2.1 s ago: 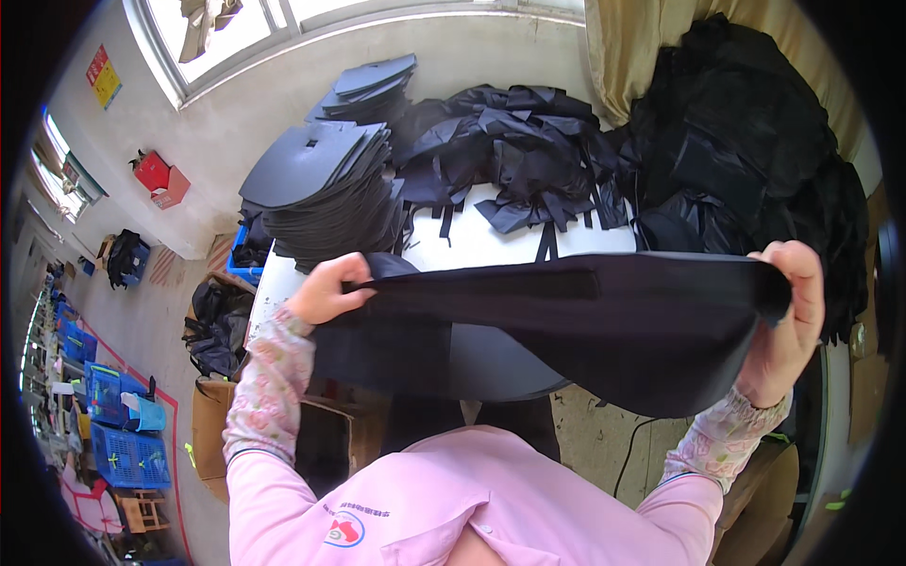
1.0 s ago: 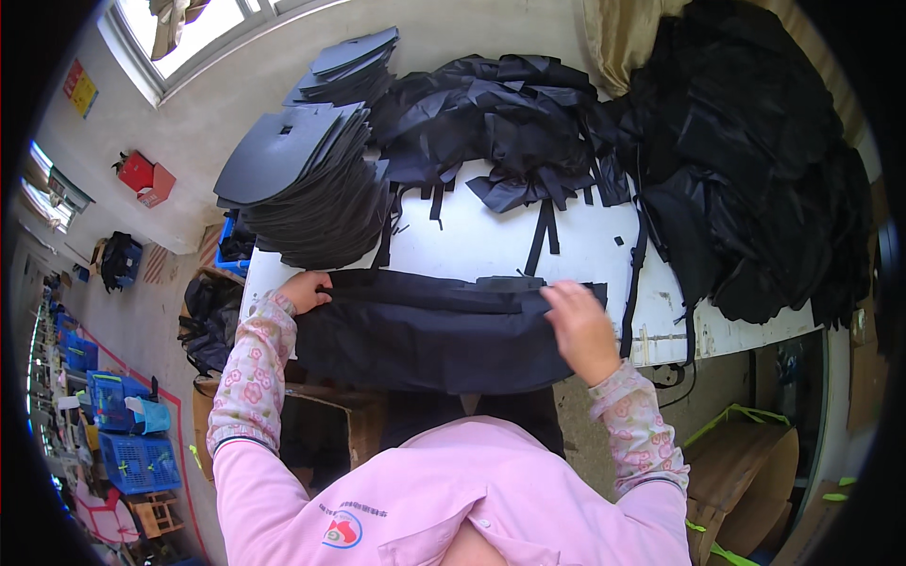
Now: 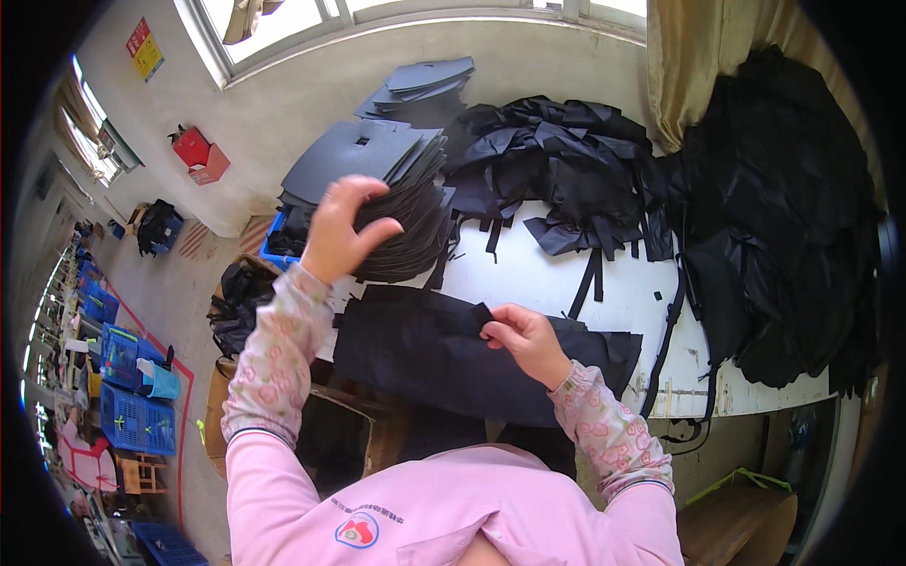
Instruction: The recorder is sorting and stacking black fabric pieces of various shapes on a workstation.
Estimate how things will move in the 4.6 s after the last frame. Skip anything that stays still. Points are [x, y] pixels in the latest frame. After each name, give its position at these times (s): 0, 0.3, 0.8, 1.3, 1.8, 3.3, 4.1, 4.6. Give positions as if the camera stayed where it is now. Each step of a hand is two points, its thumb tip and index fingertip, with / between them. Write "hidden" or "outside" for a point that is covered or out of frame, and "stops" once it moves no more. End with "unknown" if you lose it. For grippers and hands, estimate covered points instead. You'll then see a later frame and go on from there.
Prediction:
long black fabric panel with strap: [460, 359] [464, 355] [466, 357] [469, 357] [466, 356] [395, 340] [436, 373] [436, 373]
gray curved foam panel with square hole: [347, 161] [349, 161] [349, 159] [351, 159] [344, 155] [497, 356] [526, 374] [526, 375]
left hand: [396, 227]/[381, 186] [338, 214]/[337, 182] [341, 202]/[343, 188] [345, 204]/[344, 190] [313, 182]/[316, 160] [364, 283]/[363, 280] [520, 349]/[539, 328] [520, 353]/[543, 333]
right hand: [488, 327]/[483, 325] [491, 330]/[489, 329] [483, 332]/[481, 327] [484, 341]/[483, 339] [481, 335]/[482, 335] [525, 326]/[517, 303] [552, 353]/[546, 312] [559, 348]/[547, 315]

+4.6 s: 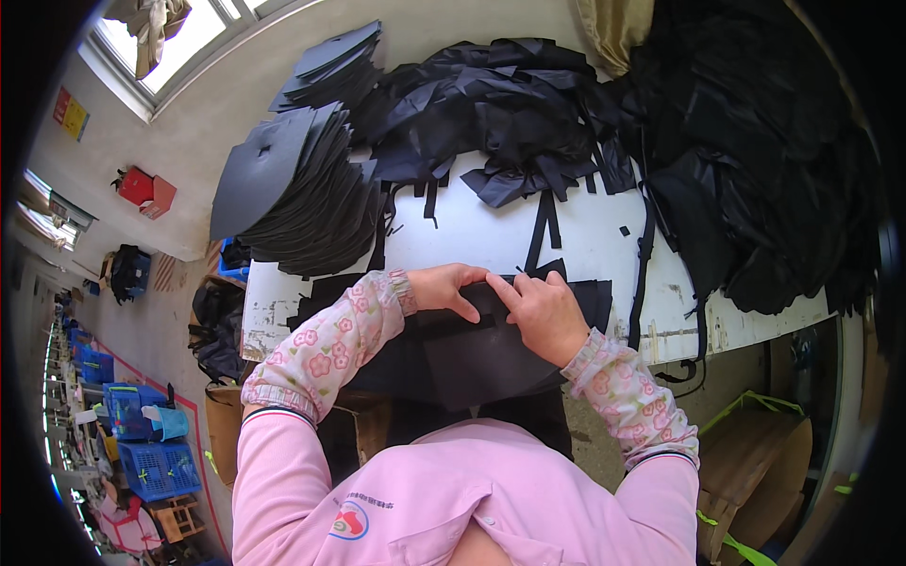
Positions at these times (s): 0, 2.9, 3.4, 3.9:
gray curved foam panel with square hole: [488, 347] [473, 379] stops
long black fabric panel with strap: hidden [400, 232] [431, 247] [382, 349]
left hand: [478, 323]/[501, 296] [346, 205]/[344, 195] [390, 234]/[376, 225] [273, 335]/[275, 320]
right hand: [520, 311]/[498, 278] [442, 227]/[434, 192] [438, 294]/[444, 281] [535, 431]/[533, 418]

